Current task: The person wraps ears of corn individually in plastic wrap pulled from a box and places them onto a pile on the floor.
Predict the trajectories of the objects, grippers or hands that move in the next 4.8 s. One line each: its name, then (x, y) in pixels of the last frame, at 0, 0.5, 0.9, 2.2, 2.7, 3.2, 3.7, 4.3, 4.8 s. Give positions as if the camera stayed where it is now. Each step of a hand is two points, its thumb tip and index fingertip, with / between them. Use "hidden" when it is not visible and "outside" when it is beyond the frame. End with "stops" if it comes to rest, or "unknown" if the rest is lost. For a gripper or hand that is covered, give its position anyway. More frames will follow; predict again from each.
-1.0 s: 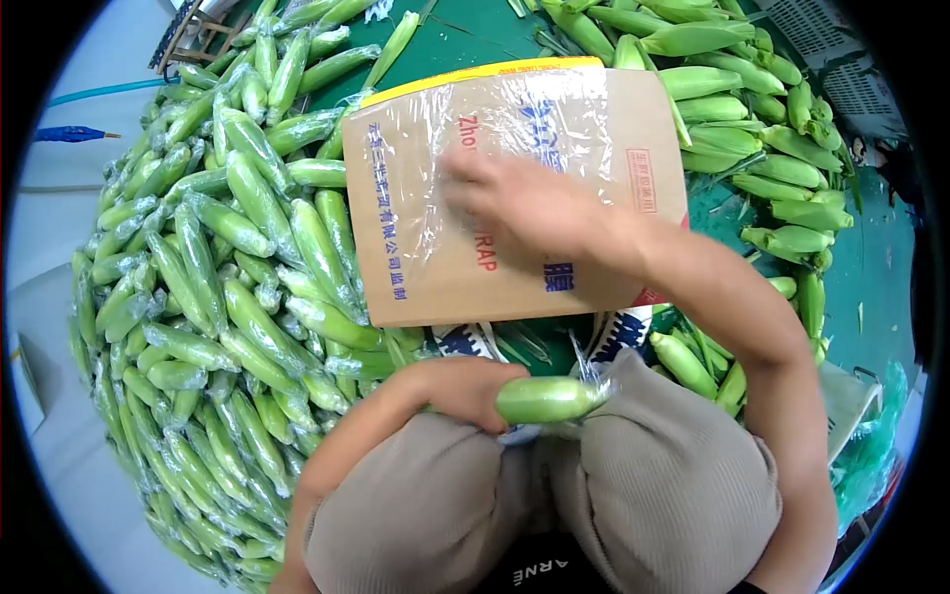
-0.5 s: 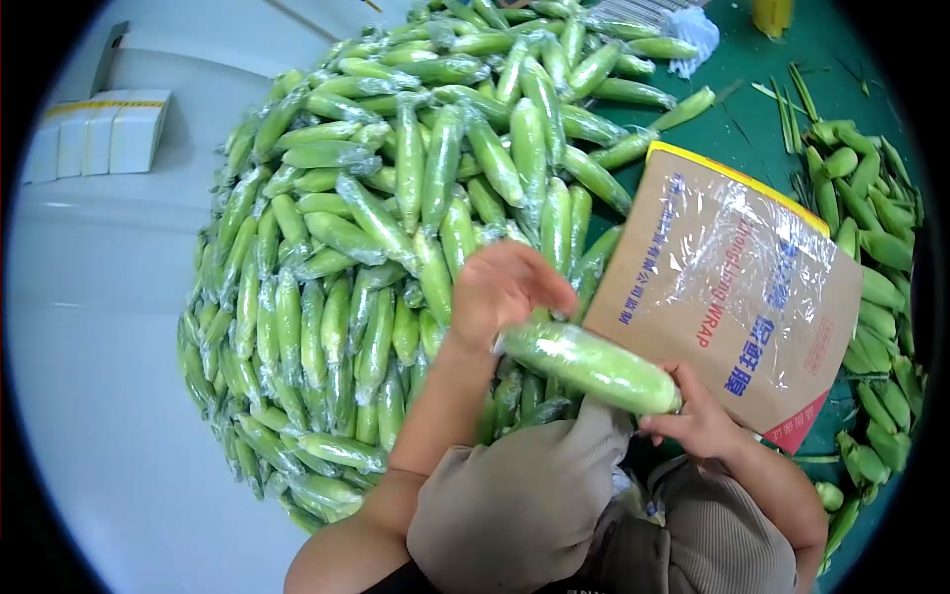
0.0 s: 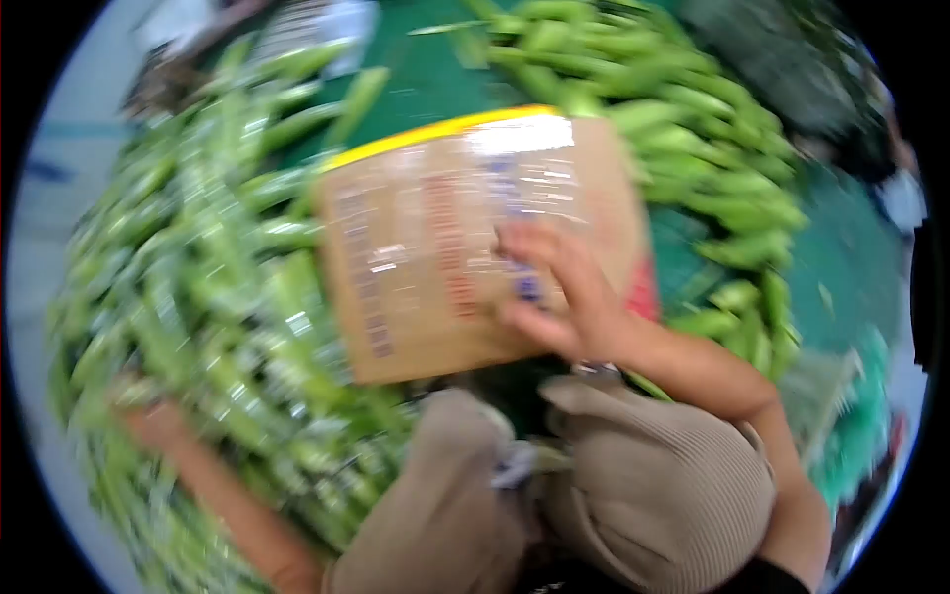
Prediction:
ear of corn in green husk: hidden hidden (729, 148) (472, 201) (456, 196) (480, 247) (448, 212) (498, 272) (532, 432)
sheet of clear plastic wrap: (453, 186) (453, 186) (453, 186) (453, 186) (451, 180) (447, 227) (457, 186) (479, 260) (506, 423)
left hand: (155, 378)/(141, 374) (444, 301)/(432, 253) (451, 312)/(438, 267) (443, 236)/(454, 182) (444, 237)/(442, 175) (357, 296)/(354, 276) (412, 153)/(391, 109) (462, 310)/(477, 254) (509, 457)/(538, 399)
right hand: (517, 308)/(514, 234) (680, 182)/(680, 155) (689, 198)/(720, 170) (620, 240)/(639, 214) (500, 225)/(495, 155) (556, 271)/(538, 219) (487, 240)/(480, 177) (424, 220)/(389, 192) (472, 363)/(447, 310)

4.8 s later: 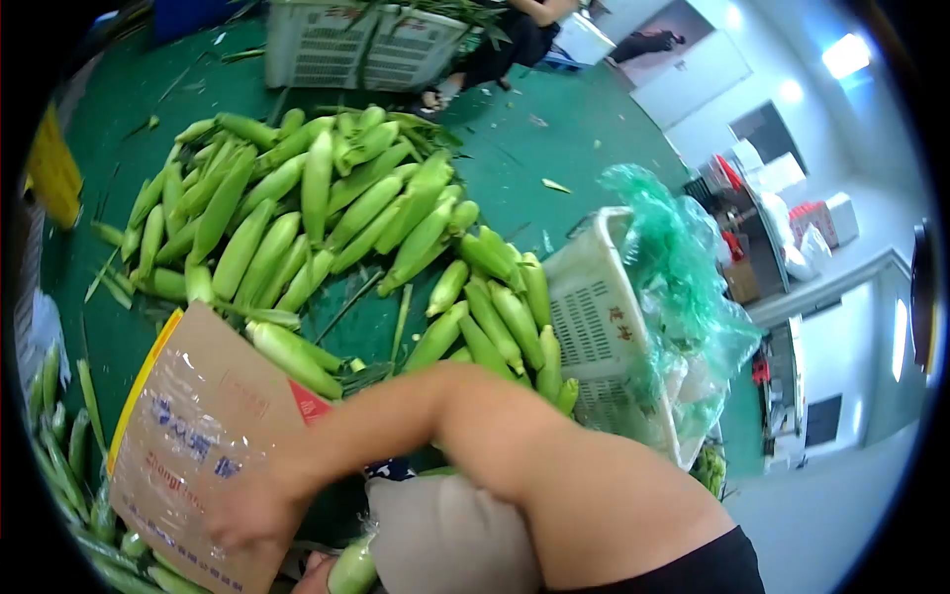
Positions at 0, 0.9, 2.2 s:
right hand: (270, 560)/(228, 539) (255, 484)/(207, 449) unknown

